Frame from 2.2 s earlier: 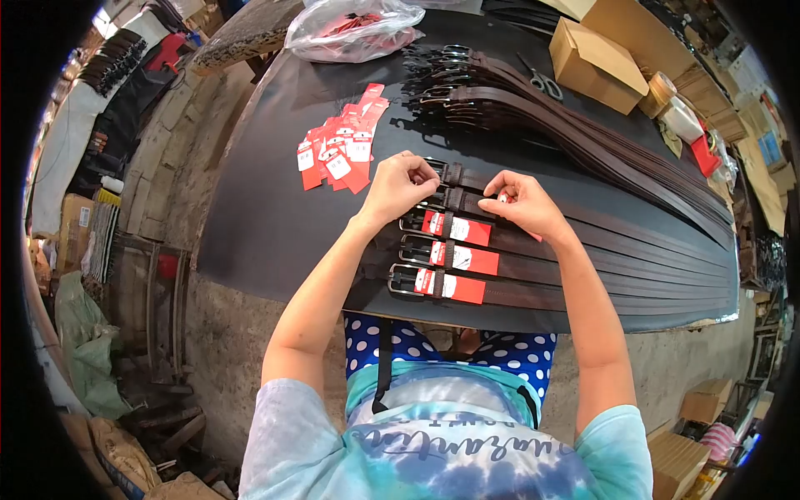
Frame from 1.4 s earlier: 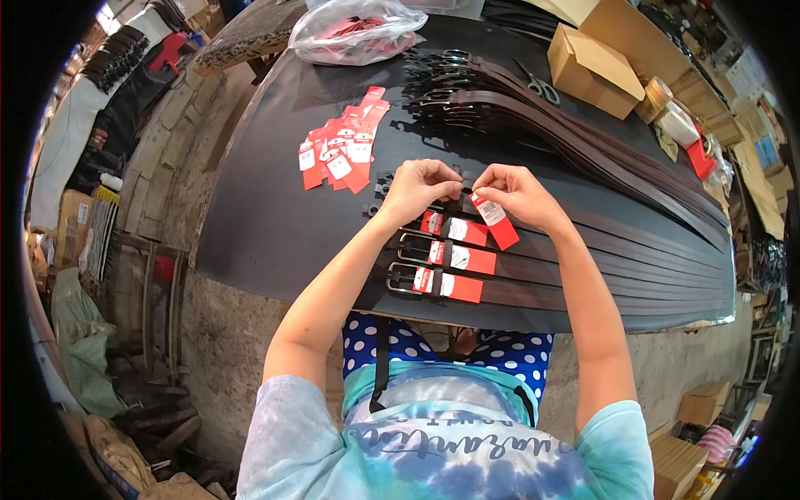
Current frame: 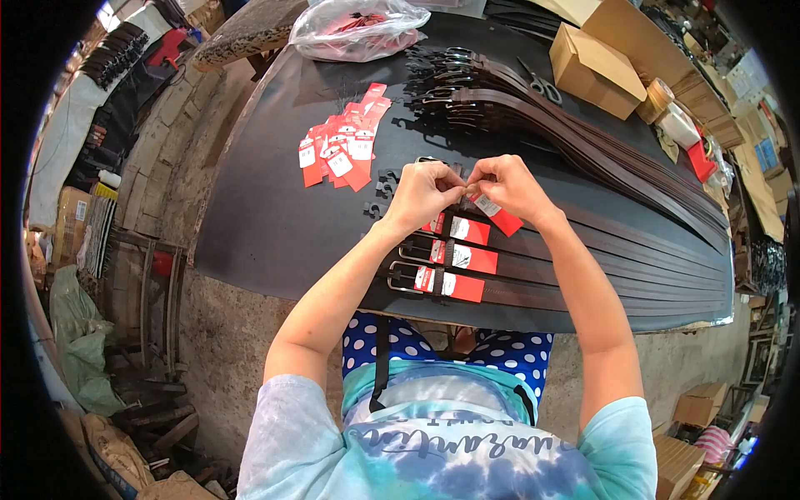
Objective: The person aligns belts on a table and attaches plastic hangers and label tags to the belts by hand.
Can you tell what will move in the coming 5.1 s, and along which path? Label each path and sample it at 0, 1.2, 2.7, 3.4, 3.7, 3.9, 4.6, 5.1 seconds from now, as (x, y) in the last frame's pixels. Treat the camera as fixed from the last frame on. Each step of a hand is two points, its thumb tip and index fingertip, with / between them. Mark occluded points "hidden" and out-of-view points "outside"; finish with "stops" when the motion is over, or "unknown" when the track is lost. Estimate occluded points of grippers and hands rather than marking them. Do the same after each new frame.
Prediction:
red and white label tag: (499, 214) (484, 203) (469, 201) stops
red and white label tag: (309, 160) (309, 160) (309, 160) (301, 157) (282, 152) (273, 154) (457, 174) hidden
left hand: (458, 188)/(459, 186) (434, 190)/(430, 186) (303, 145)/(288, 139) (305, 144)/(295, 140) (279, 138)/(279, 138) (264, 136)/(269, 136) (451, 169)/(441, 159) (434, 169)/(434, 161)
right hand: (483, 185)/(473, 184) (482, 215)/(482, 205) (512, 217)/(509, 207) (512, 216)/(507, 207) (487, 208)/(482, 200) (457, 200)/(449, 192) (477, 136)/(463, 133) (513, 183)/(509, 177)

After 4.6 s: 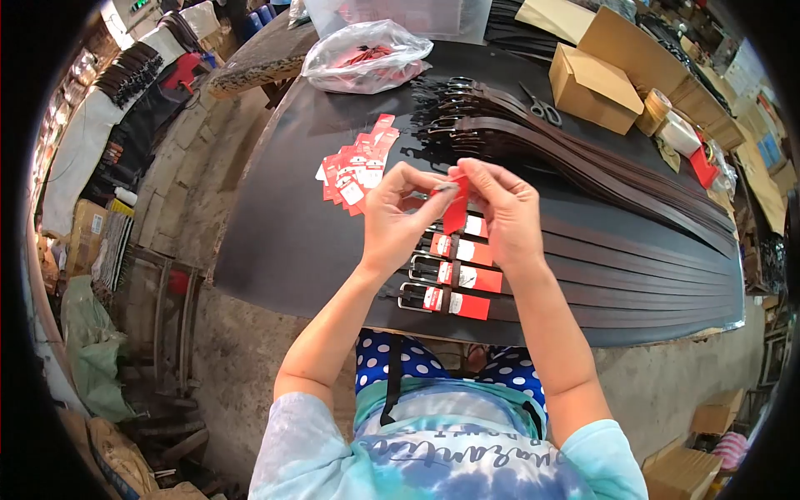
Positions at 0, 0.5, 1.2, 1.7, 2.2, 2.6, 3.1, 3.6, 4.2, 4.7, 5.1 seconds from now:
red and white label tag: (456, 200) hidden hidden hidden (515, 220) (505, 214) (491, 218) (496, 215) (495, 217) (485, 192) (479, 203)
left hand: (451, 196)/(442, 186) (440, 195)/(440, 188) (440, 200)/(441, 190) (441, 199)/(441, 190) (453, 184)/(446, 186) (463, 186)/(462, 185) (465, 192)/(464, 190) (462, 193)/(460, 190) (464, 194)/(460, 192) (458, 186)/(456, 187) (444, 193)/(440, 189)
right hand: (473, 164)/(461, 162) (513, 206)/(510, 200) (515, 213)/(511, 209) (486, 202)/(480, 197) (487, 200)/(484, 192) (488, 195)/(481, 187) (480, 188)/(480, 189) (481, 188)/(478, 185) (478, 190)/(474, 189) (483, 203)/(488, 191) (486, 212)/(483, 201)

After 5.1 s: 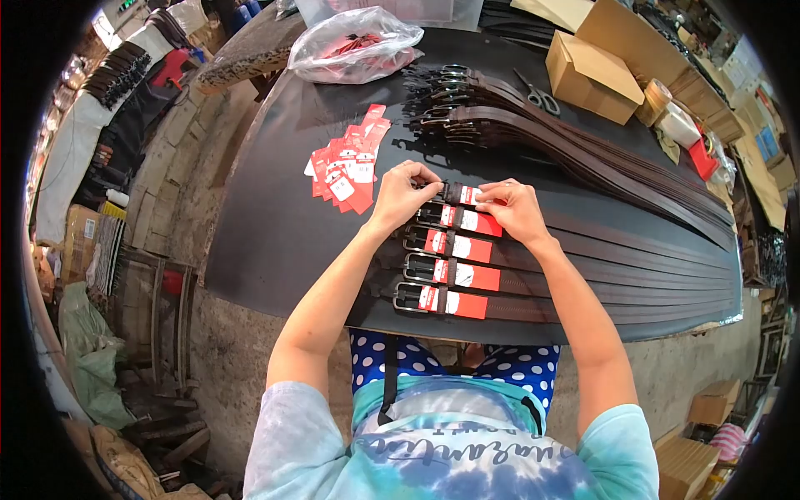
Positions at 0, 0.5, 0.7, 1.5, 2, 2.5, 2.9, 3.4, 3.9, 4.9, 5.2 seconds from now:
left hand: (438, 187)/(434, 183) (434, 187)/(428, 182) (433, 188)/(428, 184) (432, 193)/(430, 185) (472, 126)/(472, 108) (470, 132)/(491, 108) (469, 138)/(501, 101) unknown
right hand: (483, 206)/(479, 195) (462, 200)/(469, 176) (467, 203)/(472, 177) (476, 206)/(473, 196) (517, 219)/(517, 207) (566, 298)/(579, 285) (575, 298)/(590, 284) unknown

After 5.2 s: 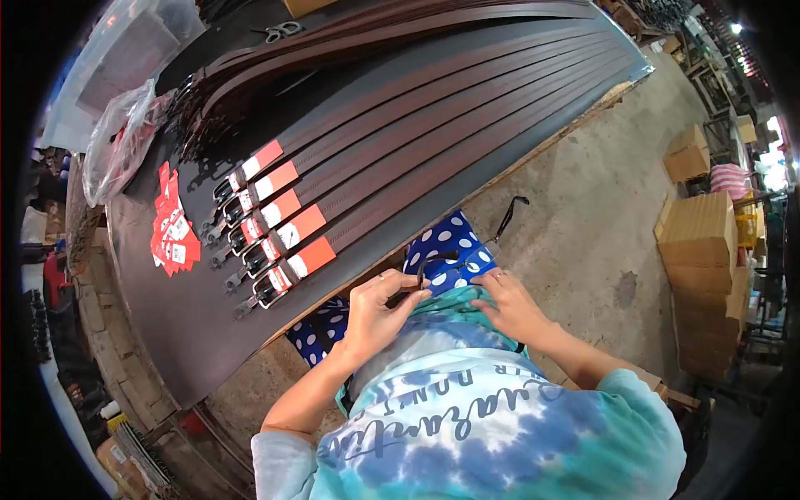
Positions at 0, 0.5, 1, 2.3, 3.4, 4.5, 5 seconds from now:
black-framed eyeglasses: (460, 260) (466, 263) (469, 257) (478, 279) (466, 279) (461, 295) (465, 306)
left hand: (425, 296)/(419, 283) (437, 308)/(430, 299) (456, 312)/(457, 303) (478, 335)/(486, 324) (473, 333)/(481, 324) (448, 348)/(451, 338) (465, 361)/(470, 349)
right hand: (474, 301)/(479, 282) (495, 289)/(494, 300) (492, 299)/(474, 301) (470, 296)/(464, 297) (460, 303)/(452, 297) (494, 290)/(465, 288) (471, 291)/(454, 289)

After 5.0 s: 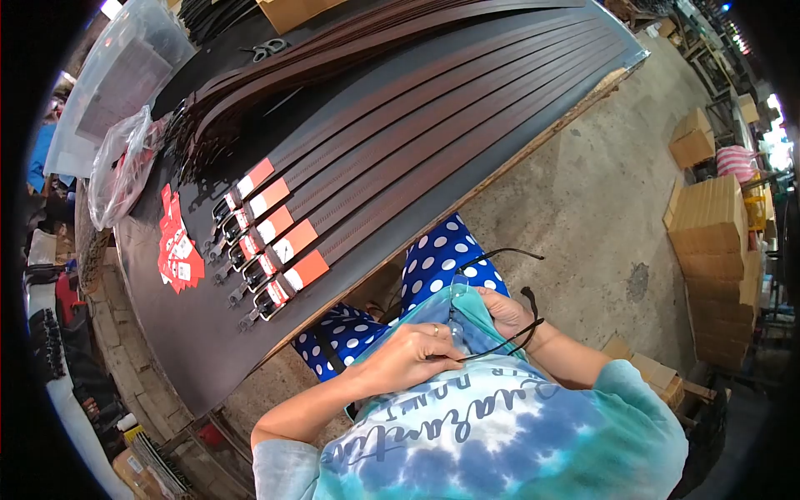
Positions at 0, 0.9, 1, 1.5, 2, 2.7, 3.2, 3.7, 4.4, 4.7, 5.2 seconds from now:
black-framed eyeglasses: (458, 312) (469, 313) (470, 312) (473, 313) (465, 316) (366, 313) (279, 406) hidden hidden hidden hidden
left hand: (458, 368)/(463, 356) (488, 366)/(489, 352) (489, 368)/(491, 353) (472, 362)/(478, 348) (428, 356)/(438, 333) (282, 341)/(259, 320) (233, 471)/(212, 468) unknown
right hand: (465, 297)/(447, 296) (462, 307)/(443, 294) (460, 310)/(444, 295) (461, 307)/(448, 300) (495, 289)/(486, 291) (481, 274)/(466, 212) (480, 436)/(471, 421) unknown

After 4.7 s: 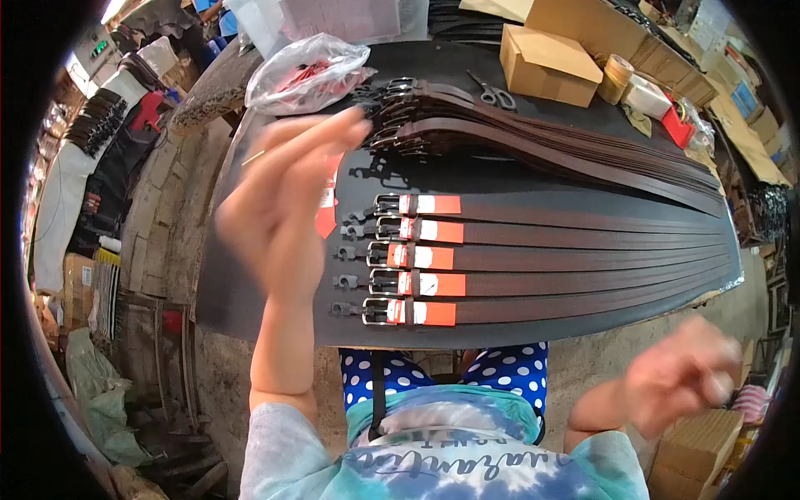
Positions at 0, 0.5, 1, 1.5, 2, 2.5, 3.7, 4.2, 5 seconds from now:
brown leather belt: (575, 154) (587, 168) (591, 244) (578, 299) (537, 306) (546, 309) stops
brown leather belt: hidden hidden (572, 158) (572, 158) (572, 158) (572, 158) (574, 164) (574, 183) (570, 231)
left hand: (325, 148)/(344, 120) (415, 142)/(422, 114) (372, 269)/(386, 216) (358, 325)/(368, 275) (389, 339)/(406, 300) (401, 333)/(408, 300) (433, 151)/(430, 118) (440, 193)/(443, 148) (422, 265)/(419, 257)
right hand: (678, 411)/(685, 385) (563, 250)/(562, 234) (666, 214)/(660, 218) (660, 282)/(665, 290) (672, 278)/(678, 280) (676, 280)/(683, 284) (557, 208)/(551, 198) (580, 182)/(564, 181) (625, 218)/(627, 220)

